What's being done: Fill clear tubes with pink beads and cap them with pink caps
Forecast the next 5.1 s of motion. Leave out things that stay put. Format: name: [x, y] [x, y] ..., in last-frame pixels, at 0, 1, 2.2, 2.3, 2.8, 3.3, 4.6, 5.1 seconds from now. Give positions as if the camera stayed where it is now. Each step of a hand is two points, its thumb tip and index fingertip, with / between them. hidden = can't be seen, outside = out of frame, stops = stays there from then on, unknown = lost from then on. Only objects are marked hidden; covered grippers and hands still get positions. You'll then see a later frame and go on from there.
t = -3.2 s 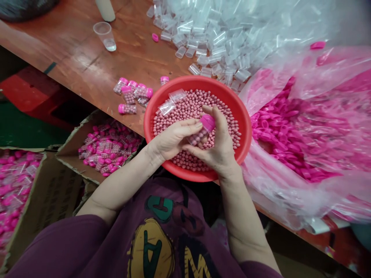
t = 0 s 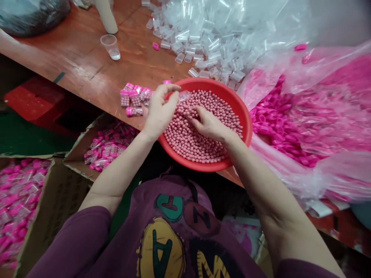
clear plastic tube: [189, 113] [211, 124] [200, 116] [205, 115] [207, 115] [208, 118] [206, 118] [201, 117]
pink cap: hidden hidden hidden [286, 120] [218, 103] [212, 107] [208, 107] [201, 108]
right hand: [191, 120]/[187, 115] [211, 130]/[214, 121] unknown

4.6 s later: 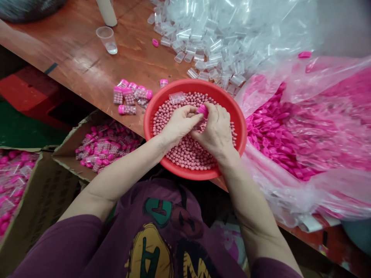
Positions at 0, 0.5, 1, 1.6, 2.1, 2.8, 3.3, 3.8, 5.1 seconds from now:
clear plastic tube: [199, 121] [194, 120] [168, 96] [139, 70] stops
pink cap: [202, 110] [195, 111] [169, 89] [139, 64] stops
clear plastic tube: [177, 98] [177, 98] [181, 102] [188, 113] [206, 112] [198, 117] [198, 121] [195, 126] [197, 130]
right hand: [191, 127]/[198, 105] [189, 128]/[193, 105] [180, 106]/[178, 100] [187, 122]/[187, 114] [199, 118]/[209, 106] [194, 127]/[201, 120] [195, 128]/[199, 119] [197, 128]/[206, 123] [201, 119]/[203, 119]

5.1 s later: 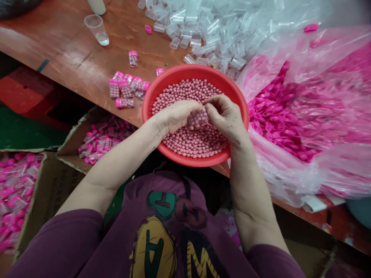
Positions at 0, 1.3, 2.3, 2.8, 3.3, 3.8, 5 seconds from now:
clear plastic tube: [198, 117] [197, 118] [185, 108] [196, 103] [197, 105] [200, 108] [203, 109]
pink cap: hidden hidden hidden [291, 106] [207, 98] [207, 100] [204, 98]
left hand: [204, 110]/[203, 112] [207, 107]/[202, 113] [193, 98]/[189, 99] [197, 101]/[200, 95] [203, 102]/[203, 99] [208, 104]/[207, 102] [205, 103]/[203, 102]
right hand: [201, 105]/[203, 105] [195, 118]/[204, 116] unknown

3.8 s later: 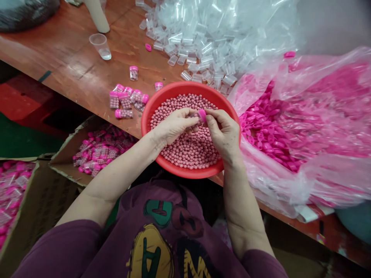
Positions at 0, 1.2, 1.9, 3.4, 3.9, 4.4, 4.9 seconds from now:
bunch of clear plastic tubes: hidden hidden hidden [232, 73] [232, 73] [228, 72] [231, 66]
left hand: [202, 118]/[202, 117] [200, 118]/[198, 117] [200, 118]/[197, 120] [195, 82]/[195, 81] [199, 86]/[192, 87] [204, 101]/[209, 67] [215, 88]/[223, 71]
right hand: [206, 116]/[200, 112] [186, 126]/[197, 109] [187, 128]/[195, 116] [245, 101]/[238, 102] [226, 108]/[225, 107] [214, 98]/[233, 73] [216, 86]/[221, 68]

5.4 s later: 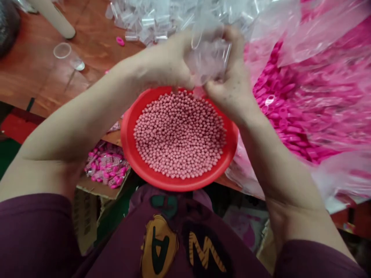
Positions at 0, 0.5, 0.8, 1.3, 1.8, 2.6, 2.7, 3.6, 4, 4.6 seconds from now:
bunch of clear plastic tubes: [209, 58] [163, 163] [160, 162] [163, 165] stops
clear plastic tube: hidden hidden hidden [185, 121] [180, 114] [180, 118] [176, 122] [176, 126] [174, 125] [171, 128]
pink cap: hidden hidden hidden hidden hidden [294, 114] [276, 111] [202, 108] [182, 113] [180, 117]
left hand: [189, 94]/[224, 52] [156, 165]/[171, 148] [161, 142]/[162, 142] [180, 127]/[187, 118] [180, 110]/[182, 108] [185, 126]/[185, 117] [180, 125]/[180, 117] [179, 128]/[185, 120] [180, 122]/[181, 121] [179, 121]/[175, 125]
right hand: [199, 89]/[204, 38] [189, 158]/[182, 137] [181, 136]/[179, 122] [187, 113]/[191, 114] [180, 140]/[179, 143] [282, 115]/[296, 104] [278, 105]/[293, 97] [196, 110]/[197, 105] [181, 110]/[181, 110] [177, 118]/[177, 114]

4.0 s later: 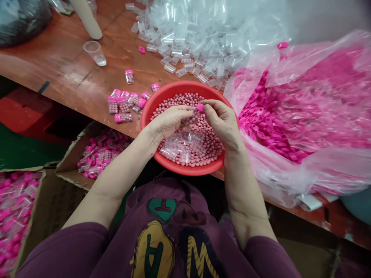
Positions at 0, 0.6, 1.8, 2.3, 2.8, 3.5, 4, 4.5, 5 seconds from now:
pink cap: [200, 107] [197, 111] [202, 107] [198, 108] [196, 108] [196, 109] [197, 111] [199, 104] [205, 100]
pink cap: hidden hidden hidden hidden hidden hidden hidden [214, 111] [222, 106]
left hand: [197, 115]/[199, 113] [196, 114]/[194, 116] [207, 110]/[198, 113] [201, 110]/[199, 112] [204, 106]/[194, 112] [199, 109]/[197, 113] [197, 120]/[196, 116] [202, 113]/[200, 107] [202, 119]/[202, 108]
right hand: [201, 103]/[198, 106] [197, 110]/[194, 109] [204, 107]/[199, 107] [202, 106]/[198, 109] [200, 110]/[193, 106] [199, 107]/[196, 114] [199, 108]/[196, 114] [203, 109]/[205, 97] [211, 104]/[209, 101]

